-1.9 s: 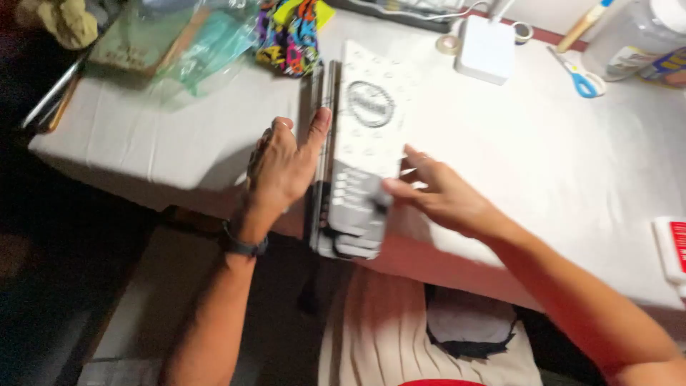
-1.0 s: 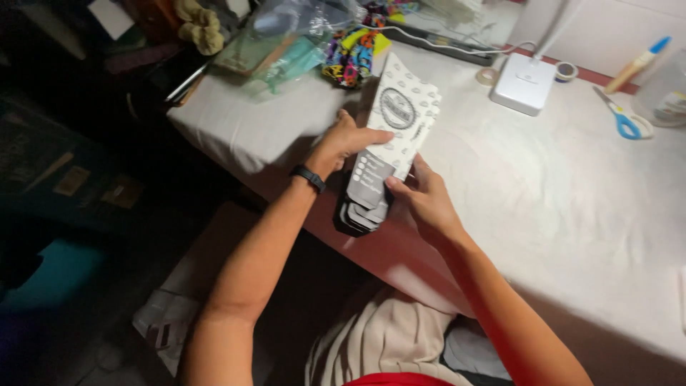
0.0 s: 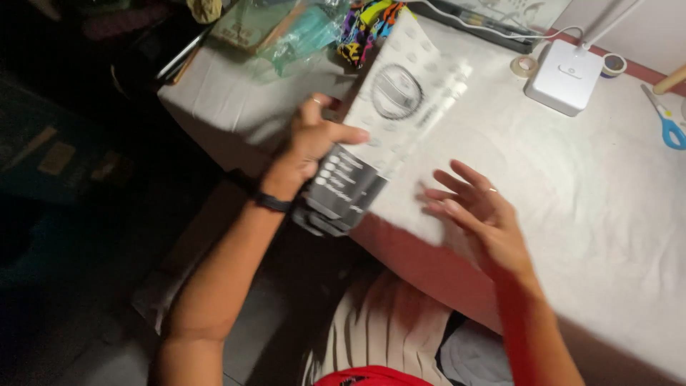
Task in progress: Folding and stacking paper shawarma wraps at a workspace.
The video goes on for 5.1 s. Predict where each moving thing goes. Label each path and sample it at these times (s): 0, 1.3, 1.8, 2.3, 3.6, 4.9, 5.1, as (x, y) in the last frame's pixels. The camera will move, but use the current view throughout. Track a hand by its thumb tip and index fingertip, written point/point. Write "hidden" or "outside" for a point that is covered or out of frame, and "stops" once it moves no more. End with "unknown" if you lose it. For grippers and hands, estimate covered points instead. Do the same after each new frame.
stack of folded shawarma wraps: (375, 129) (257, 29) hidden hidden hidden (304, 44) (304, 44)
white glue bottle with red cap: (652, 248) (652, 248) outside (685, 228) (643, 139) stops
printed paper shawarma wrap: hidden hidden hidden hidden (557, 268) (556, 244) (559, 251)
left hand: (365, 136)/(334, 105) (259, 83)/(256, 58) unknown
right hand: (449, 206)/(451, 169) (505, 237)/(502, 219) outside (677, 242)/outside (647, 314)/(652, 292) (635, 307)/(643, 309) outside

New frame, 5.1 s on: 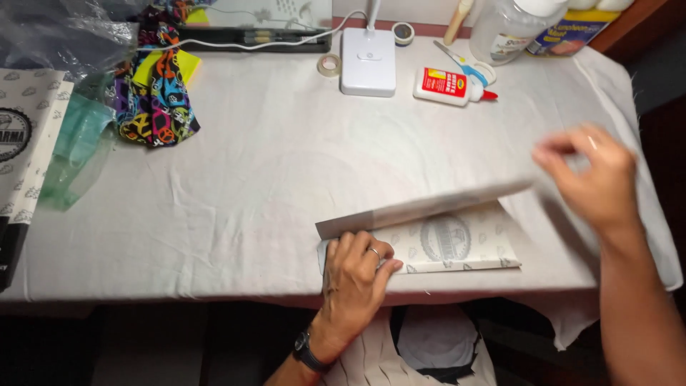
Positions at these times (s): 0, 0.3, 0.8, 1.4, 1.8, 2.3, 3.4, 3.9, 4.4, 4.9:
small round white jar with dark lid: (402, 33) (401, 26) (453, 122) (531, 266) (486, 267) (430, 269) hidden (263, 255) stops
printed paper shawarma wrap: (423, 231) (420, 226) (419, 225) (427, 232) (424, 231) (426, 234) (424, 238) (438, 236) (429, 239) (428, 257)
left hand: (398, 260)/(387, 257) (399, 257)/(386, 255) (394, 255)/(383, 252) (400, 260)/(387, 257) (400, 261)/(386, 259) (398, 258)/(392, 255) (331, 273)/(332, 267) (378, 258)/(373, 237) (396, 234)/(395, 235) (379, 289)/(412, 218)
right hand: (539, 151)/(546, 150) (411, 37)/(391, 10) unknown

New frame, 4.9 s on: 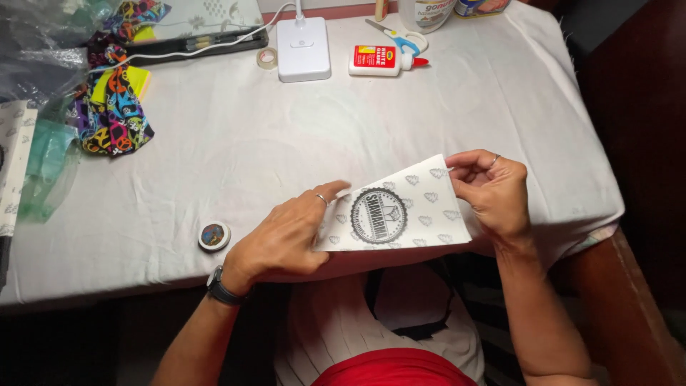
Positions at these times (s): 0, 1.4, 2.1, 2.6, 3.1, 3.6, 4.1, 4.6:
printed paper shawarma wrap: (359, 217) (240, 209) stops
printed paper shawarma wrap: hidden (460, 179) (429, 195) (407, 160) (411, 188) (418, 175) stops
printed paper shawarma wrap: hidden hidden hidden (449, 243) (436, 221) (425, 201) (459, 202) (454, 209)
left hand: (319, 251)/(345, 184) (385, 207)/(394, 186) (392, 197)/(380, 194) (370, 158)/(363, 156) (398, 213)/(383, 206) (389, 188)/(378, 162) (371, 177)/(374, 169) (369, 173)/(374, 174)
right hand: (437, 182)/(446, 161) (543, 167)/(549, 150) (464, 183)/(461, 177) (482, 273)/(471, 275) unknown

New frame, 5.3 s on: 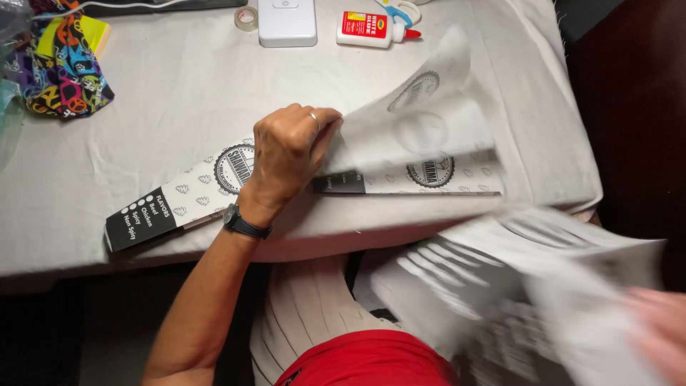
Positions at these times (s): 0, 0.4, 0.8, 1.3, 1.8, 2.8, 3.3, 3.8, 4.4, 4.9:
printed paper shawarma wrap: (209, 186) (209, 186) (209, 186) (209, 186) (209, 186) (241, 151) (331, 185) (346, 171) (351, 179) (398, 153)
printed paper shawarma wrap: (402, 120) (405, 155) hidden hidden hidden hidden hidden hidden hidden hidden
printed paper shawarma wrap: (514, 289) (595, 81) (417, 169) (417, 170) (405, 176) (410, 173) hidden hidden hidden hidden
left hand: (335, 119)/(334, 121) (363, 180)/(366, 177) (305, 207)/(321, 188) (359, 199)/(378, 142) (384, 198)/(378, 151) (227, 198)/(198, 112) (309, 228)/(314, 146) (310, 179)/(310, 181) (342, 182)/(333, 173) (373, 165)/(358, 162)
right hand: (601, 347)/(558, 312) (649, 147)/(640, 89) (409, 193)/(409, 178) (447, 209)/(412, 144) (409, 194)/(397, 152) (449, 139)/(440, 124) (412, 159)/(419, 147) (414, 147)/(425, 137) (353, 180)/(364, 163) (435, 212)/(430, 227)

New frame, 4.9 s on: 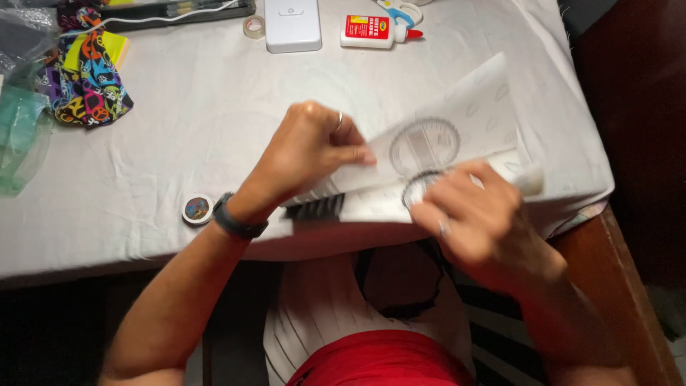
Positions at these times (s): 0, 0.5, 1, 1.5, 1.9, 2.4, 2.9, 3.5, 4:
printed paper shawarma wrap: (402, 150) (418, 156) (419, 157) (411, 155) (409, 154) (414, 149) (415, 151) (410, 157) (413, 158)
printed paper shawarma wrap: (402, 198) (474, 347) (461, 271) (562, 120) (536, 129) stops
left hand: (377, 162)/(363, 159) (393, 129)/(408, 126) (406, 174)/(405, 175) (371, 174)/(374, 169) (367, 181)/(370, 172) (383, 189)/(383, 187) (395, 209)/(387, 177) (334, 198)/(305, 184) (369, 204)/(391, 134)
right hand: (434, 200)/(431, 217) (494, 348)/(523, 373) (476, 288)/(474, 291) (622, 104)/(640, 104) (476, 160)/(485, 150) (397, 213)/(394, 182) (380, 231)/(387, 179) (478, 210)/(494, 175) (462, 206)/(423, 128)

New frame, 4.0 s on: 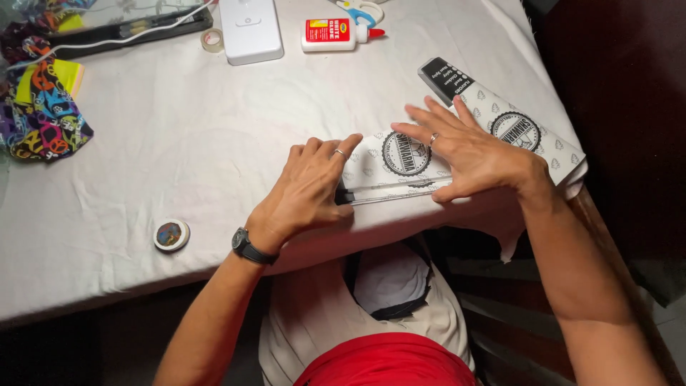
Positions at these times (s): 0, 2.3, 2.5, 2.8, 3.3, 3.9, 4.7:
printed paper shawarma wrap: (384, 159) (331, 186) (331, 186) (331, 186) hidden hidden hidden
printed paper shawarma wrap: (504, 123) (488, 117) (494, 116) (521, 88) (442, 193) (397, 165) (383, 194)
right hand: (439, 201)/(392, 128) (510, 151)/(507, 147) (525, 143)/(521, 140) (641, 66)/(624, 50) (479, 148)/(462, 122) (447, 112)/(457, 104) (389, 182)/(393, 153)

